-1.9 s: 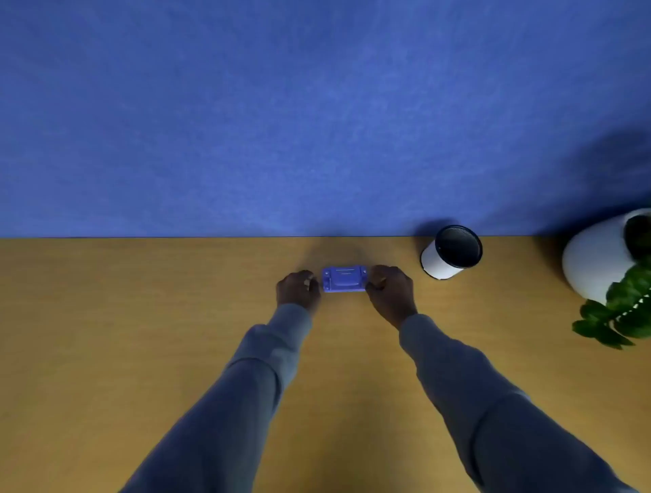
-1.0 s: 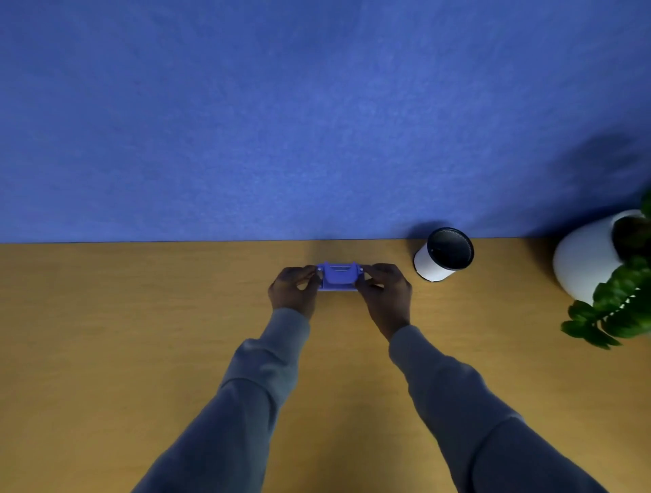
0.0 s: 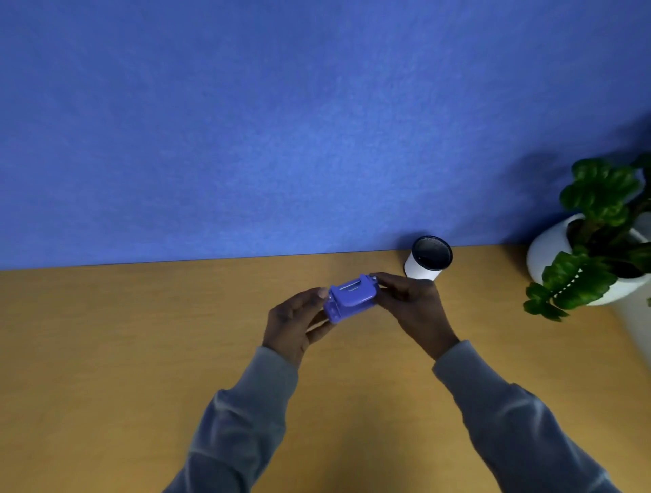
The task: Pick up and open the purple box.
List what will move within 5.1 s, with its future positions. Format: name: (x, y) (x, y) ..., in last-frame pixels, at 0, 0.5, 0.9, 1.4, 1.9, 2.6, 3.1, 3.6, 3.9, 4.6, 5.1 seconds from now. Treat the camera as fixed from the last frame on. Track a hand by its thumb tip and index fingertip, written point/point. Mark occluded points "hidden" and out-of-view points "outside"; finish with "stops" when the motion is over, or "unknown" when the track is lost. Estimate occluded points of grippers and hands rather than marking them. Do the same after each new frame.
purple box-shaped hole punch: (352, 298) (365, 338) (364, 346) (363, 349) (369, 358) (371, 358) (352, 335) (353, 331) (348, 332) (353, 334) (365, 336)
left hand: (327, 294)/(328, 293) (362, 339)/(366, 336) (366, 346)/(365, 337) (363, 347)/(363, 337) (364, 355)/(369, 343) (363, 351)/(370, 342) (347, 331)/(350, 328) (345, 321)/(351, 326) (341, 322)/(345, 327) (346, 323)/(350, 329) (360, 326)/(358, 343)
right hand: (372, 291)/(368, 272) (364, 314)/(353, 293) (372, 324)/(365, 300) (371, 305)/(363, 317) (370, 323)/(364, 328) (345, 323)/(342, 326) (368, 316)/(348, 324) (376, 368)/(363, 347) (369, 368)/(359, 351) (340, 378)/(339, 368) (391, 300)/(342, 304)

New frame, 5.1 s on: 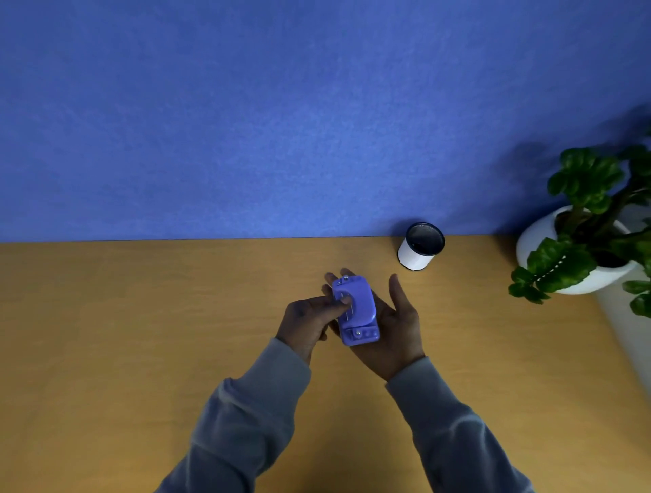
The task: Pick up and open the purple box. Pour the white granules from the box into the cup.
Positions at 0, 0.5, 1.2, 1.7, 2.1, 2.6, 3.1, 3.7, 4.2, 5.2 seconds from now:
purple box-shaped hole punch: (356, 309) (357, 308) (353, 298) (354, 294) (358, 291) (338, 266) (303, 284) (299, 303) (299, 308) (297, 309)
translucent plastic tray: hidden hidden hidden hidden hidden (366, 295) (370, 285) (369, 293) (368, 296) (391, 284)
left hand: (351, 298)/(349, 314) (349, 293)/(346, 302) (379, 297)/(356, 302) (377, 291)/(354, 298) (382, 290)/(361, 299) (359, 265)/(334, 274) (314, 280)/(300, 286) (310, 299)/(296, 306) (311, 304)/(294, 308) (366, 292)/(369, 295)
right hand: (382, 277)/(336, 280) (360, 286)/(333, 280) (361, 281)/(340, 271) (358, 277)/(338, 269) (360, 277)/(341, 266) (372, 269)/(352, 259) (378, 261)/(360, 251) (378, 269)/(358, 258) (377, 271)/(357, 261) (413, 264)/(398, 258)

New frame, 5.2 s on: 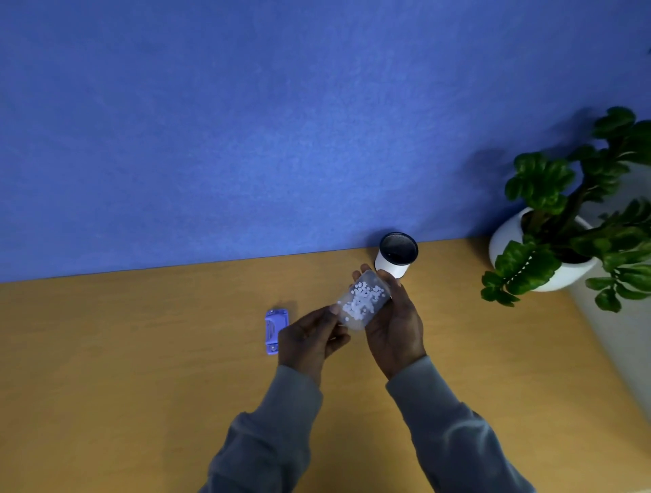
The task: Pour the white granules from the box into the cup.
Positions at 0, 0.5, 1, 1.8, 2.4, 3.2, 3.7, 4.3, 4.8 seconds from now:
translucent plastic tray: (363, 300) (370, 303) (383, 298) (400, 275) (404, 272) (414, 245) (399, 241) (395, 245) (395, 249)
left hand: (338, 310)/(341, 313) (340, 290)/(342, 296) (352, 293)/(355, 296) (346, 270)/(353, 270) (350, 292)/(340, 275) stops
right hand: (384, 278)/(369, 272) (399, 299)/(385, 288) (409, 290)/(396, 289) (423, 271)/(414, 269) (427, 269)/(417, 266) (430, 236)/(425, 238) (403, 258)/(400, 241) (402, 251)/(397, 248) (403, 261)/(397, 257)

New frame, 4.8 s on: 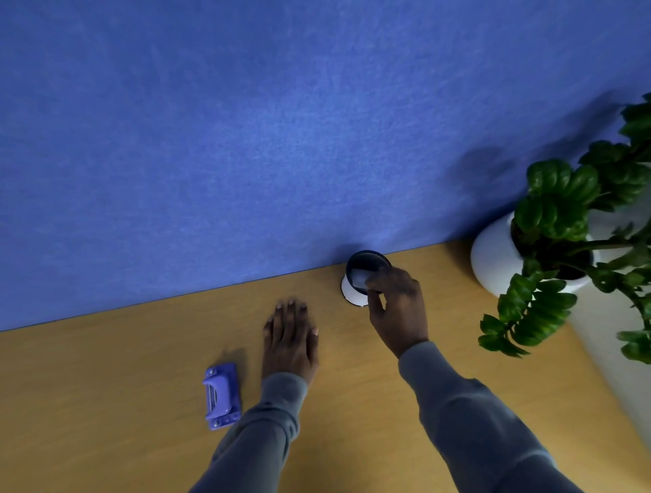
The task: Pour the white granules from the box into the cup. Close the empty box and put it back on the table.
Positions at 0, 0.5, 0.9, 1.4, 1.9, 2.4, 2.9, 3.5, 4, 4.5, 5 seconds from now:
purple box-shaped hole punch: (222, 395) (222, 395) (222, 395) (222, 395) (222, 395) (222, 395) (222, 395) (222, 395) (219, 392) (225, 390) (275, 424)
translucent plastic tray: (366, 278) (367, 277) (384, 272) (375, 282) (327, 331) (312, 333) (310, 388) (312, 395) (310, 400) (316, 403) (316, 407)
left hand: (310, 330)/(300, 307) (310, 330)/(300, 308) (310, 330)/(300, 308) (298, 321)/(300, 316) (299, 325)/(304, 334) (282, 343)/(285, 347) (306, 414)/(314, 440) (222, 405)/(229, 426) (235, 388)/(215, 395) (235, 382)/(227, 401) (299, 413)/(270, 434)
right hand: (377, 292)/(370, 289) (382, 292)/(375, 285) (400, 274)/(401, 271) (396, 289)/(398, 286) (347, 334)/(345, 330) (356, 317)/(326, 309) (340, 323)/(288, 326) (325, 339)/(271, 366) (318, 345)/(270, 372) (325, 348)/(276, 372) (327, 353)/(273, 373)

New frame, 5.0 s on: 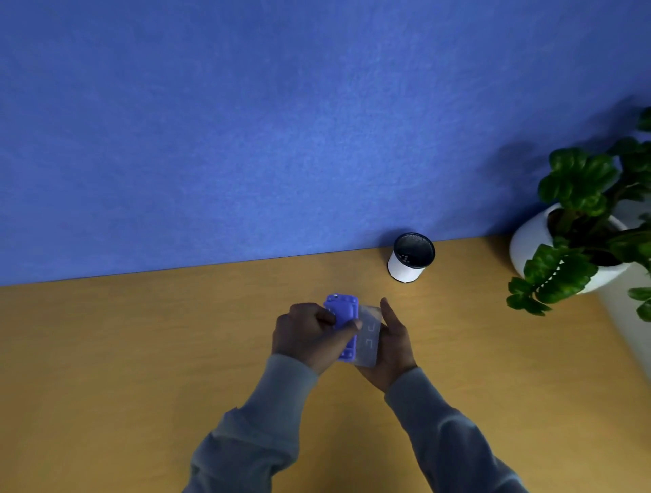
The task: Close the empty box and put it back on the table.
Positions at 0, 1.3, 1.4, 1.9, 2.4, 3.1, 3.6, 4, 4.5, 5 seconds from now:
purple box-shaped hole punch: (342, 325) (364, 330) (364, 329) (355, 333) (361, 338) (361, 330) (360, 330) (362, 327) (361, 324) (359, 322)
left hand: (359, 320)/(337, 333) (339, 342)/(344, 349) (342, 348)/(345, 350) (329, 344)/(333, 344) (331, 339)/(336, 346) (338, 343)/(345, 337) (335, 344)/(340, 332) (341, 340)/(345, 328) (346, 347)/(331, 308) (337, 339)/(328, 308)
right hand: (377, 298)/(335, 308) (386, 302)/(357, 294) (386, 303)/(356, 295) (380, 310)/(353, 301) (382, 319)/(360, 307) (391, 312)/(369, 303) (391, 318)/(373, 307) (394, 317)/(374, 307) (389, 313)/(377, 300) (389, 311)/(372, 299)

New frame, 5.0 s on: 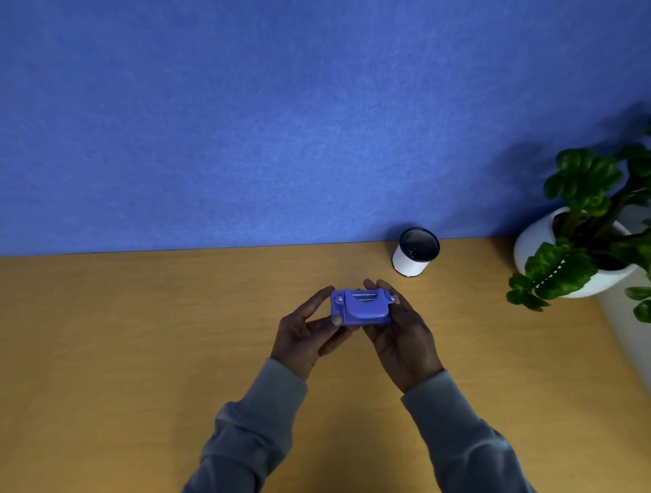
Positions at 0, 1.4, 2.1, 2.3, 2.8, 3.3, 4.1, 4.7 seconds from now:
purple box-shaped hole punch: (362, 306) (351, 322) (354, 311) (355, 307) (351, 305) (350, 302) (343, 298) (328, 283)
left hand: (341, 319)/(334, 290) (330, 304)/(335, 313) (325, 311)/(335, 304) (336, 324)/(336, 298) (320, 312)/(327, 304) (333, 320)/(330, 301) (333, 314)/(324, 296) (319, 294)/(313, 281)
right hand: (392, 297)/(376, 285) (373, 310)/(362, 310) (383, 300)/(369, 292) (375, 324)/(370, 288) (370, 322)/(367, 286) (364, 318)/(371, 285) (361, 313)/(364, 291) (343, 294)/(348, 286)

